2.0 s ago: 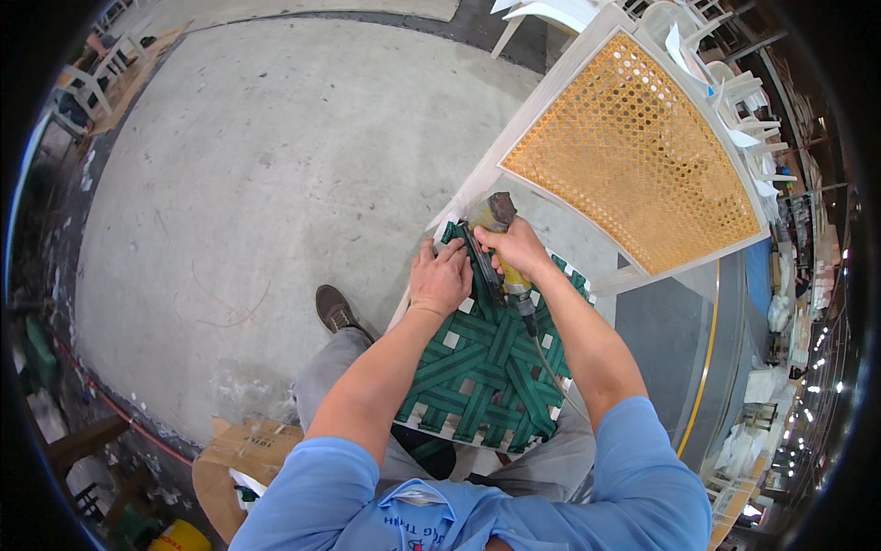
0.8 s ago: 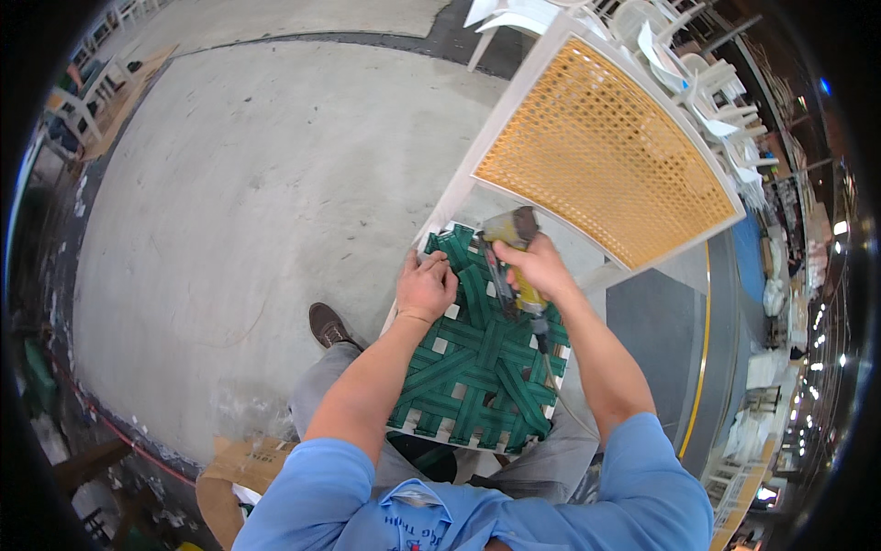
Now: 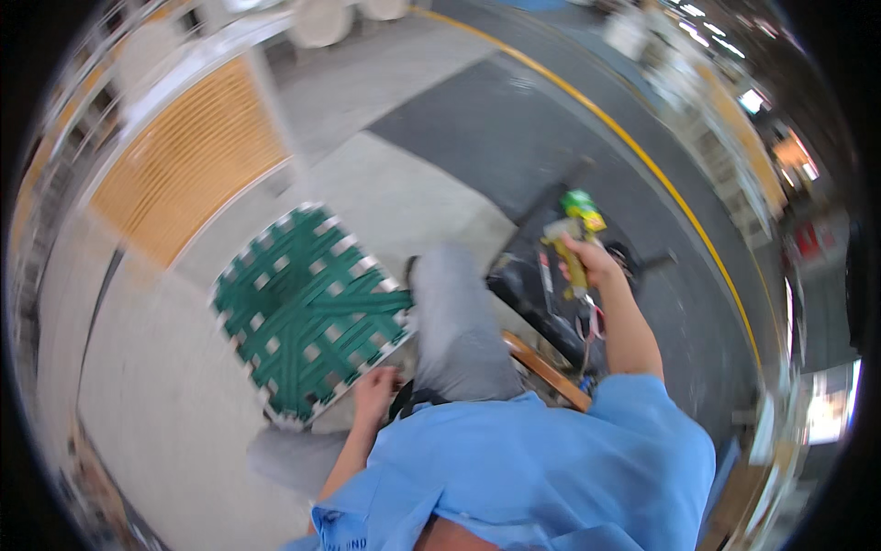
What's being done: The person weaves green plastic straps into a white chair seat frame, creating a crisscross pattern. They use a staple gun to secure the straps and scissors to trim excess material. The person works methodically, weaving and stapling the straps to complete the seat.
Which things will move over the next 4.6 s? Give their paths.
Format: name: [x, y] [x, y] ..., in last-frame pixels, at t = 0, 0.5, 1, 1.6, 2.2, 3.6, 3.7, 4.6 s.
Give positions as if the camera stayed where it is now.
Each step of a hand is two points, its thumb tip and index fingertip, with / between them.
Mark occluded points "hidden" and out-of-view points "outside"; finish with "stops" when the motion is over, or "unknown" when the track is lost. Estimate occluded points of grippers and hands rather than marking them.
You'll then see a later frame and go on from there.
white chair with cane back and green webbed seat: [296, 289] [290, 288] [276, 293] stops
yellow pneumatic staple gun: [564, 258] [585, 277] stops
green webbing strap: [379, 302] [379, 302] [378, 328] [410, 347] [387, 348] [386, 342] [384, 341] [384, 355]
left hand: [385, 367]/[391, 367] [362, 356]/[379, 357] [343, 383]/[339, 375] [367, 333]/[388, 319] [381, 349]/[399, 346] [324, 351]/[342, 359] [330, 350]/[346, 355] [393, 345]/[386, 367]
right hand: [562, 233]/[557, 244] [537, 227]/[542, 222] [378, 336]/[376, 312] [461, 363]/[458, 368] [338, 327]/[343, 342] [404, 349]/[415, 360] [398, 348]/[410, 356] [485, 298]/[482, 293]

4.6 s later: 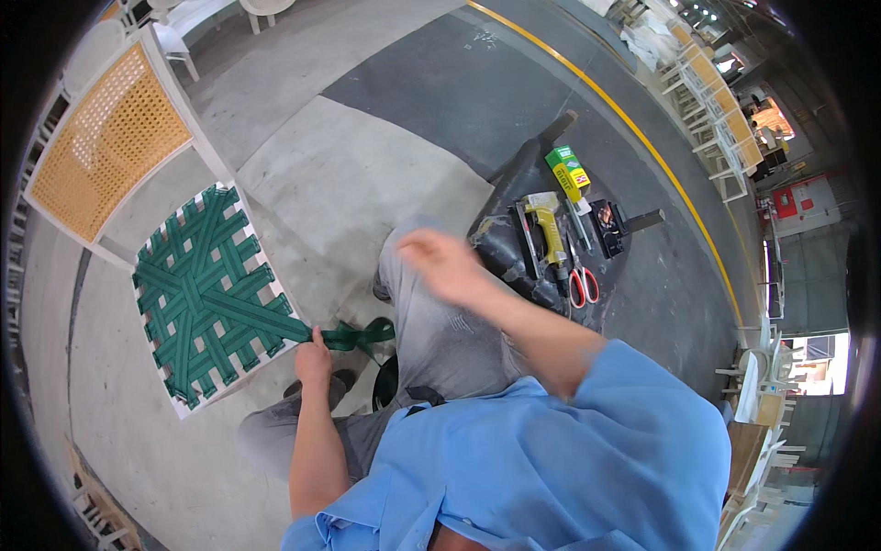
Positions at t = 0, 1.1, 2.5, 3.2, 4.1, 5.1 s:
yellow pneumatic staple gun: [542, 231] [304, 310] [299, 305] [295, 321] [519, 197] [552, 222]
green webbing strap: [314, 335] [315, 319] [296, 340] [282, 348] [288, 347] [295, 355]
left hand: [319, 323]/[318, 348] [331, 321]/[337, 340] [301, 334]/[317, 332] [251, 309]/[268, 307] [279, 333]/[280, 331] [269, 329]/[275, 328]
right hand: [409, 256]/[408, 250] [298, 311]/[307, 299] [290, 302]/[304, 297] [287, 329]/[302, 317] [502, 179]/[506, 183] [584, 286]/[593, 277]

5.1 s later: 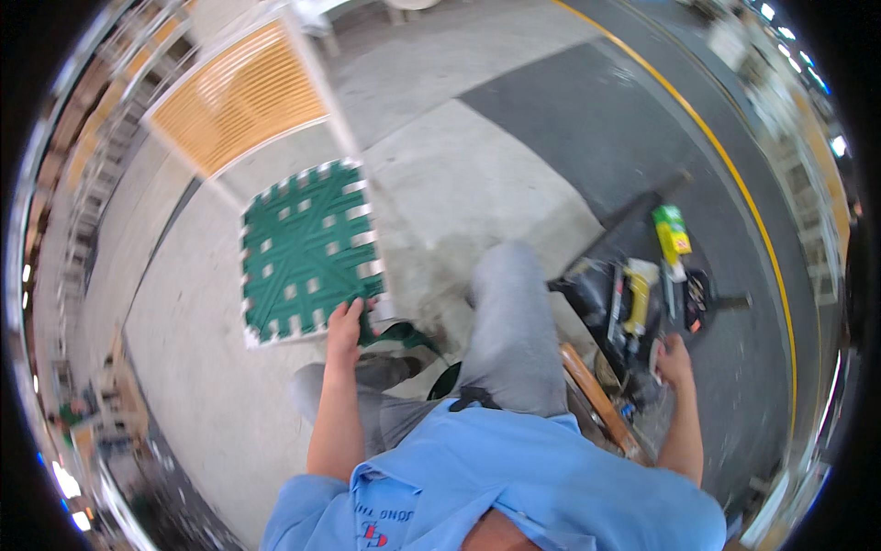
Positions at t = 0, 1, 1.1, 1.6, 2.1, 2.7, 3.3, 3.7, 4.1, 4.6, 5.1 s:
white chair with cane back and green webbed seat: [303, 231] [303, 231] [303, 231] [303, 231] [303, 231] [308, 234] [318, 234] [320, 220] stops
red-handled scissors: [659, 351] [401, 275] [400, 275] [402, 276] [667, 292] [663, 339] hidden hidden hidden hidden hidden
green webbing strap: [374, 328] [362, 326] [361, 326] [367, 324] [425, 352] stops
white fabric sheet: hidden hidden hidden hidden hidden hidden [298, 508] [298, 508] [332, 503] [325, 509] [219, 543]
left hand: [358, 299]/[364, 299] [334, 290]/[345, 298] [334, 291]/[345, 299] [349, 319]/[362, 322] [360, 325]/[364, 329] [307, 311]/[329, 305] [339, 329]/[363, 328] [304, 512]/[314, 514] [363, 501]/[368, 512] [349, 533]/[358, 531] [211, 546]/[216, 539]
right hand: [656, 349]/[666, 343] [412, 278]/[395, 272] [411, 277]/[395, 272] [408, 279]/[399, 269] [648, 286]/[666, 270] [667, 345]/[675, 330] [338, 270]/[324, 238] unknown

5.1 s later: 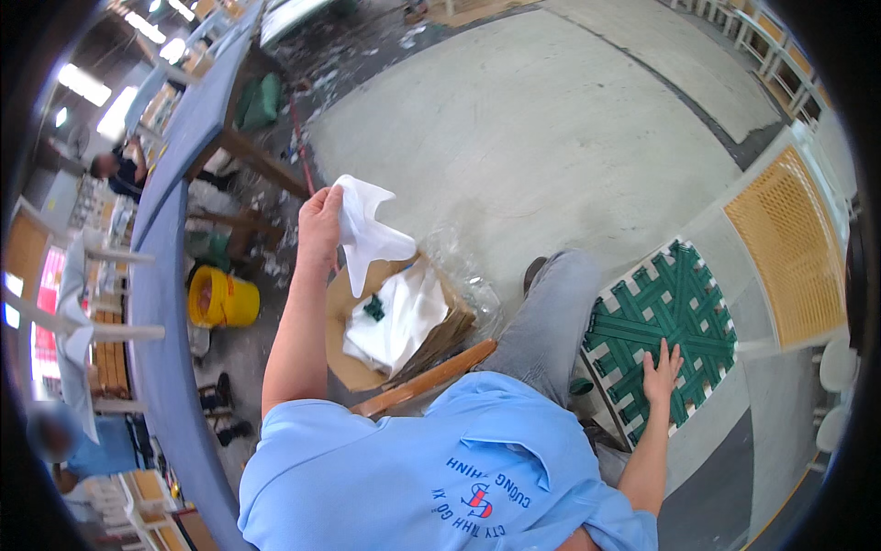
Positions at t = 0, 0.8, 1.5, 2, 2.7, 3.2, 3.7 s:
white fabric sheet: [366, 230] [618, 322] [648, 363] [726, 340] [715, 326] [671, 351] [674, 342]
left hand: [339, 187]/[351, 193] [565, 270]/[558, 262] [593, 288]/[591, 278] [732, 219]/[724, 187] [637, 278]/[644, 270] [636, 326]/[652, 318] [666, 349]/[684, 333]
right hand: [646, 353]/[663, 337] [664, 371]/[661, 366] [654, 418]/[651, 410] [760, 406]/[759, 394] [700, 399]/[697, 401] [670, 407]/[671, 405] [657, 429]/[665, 433]

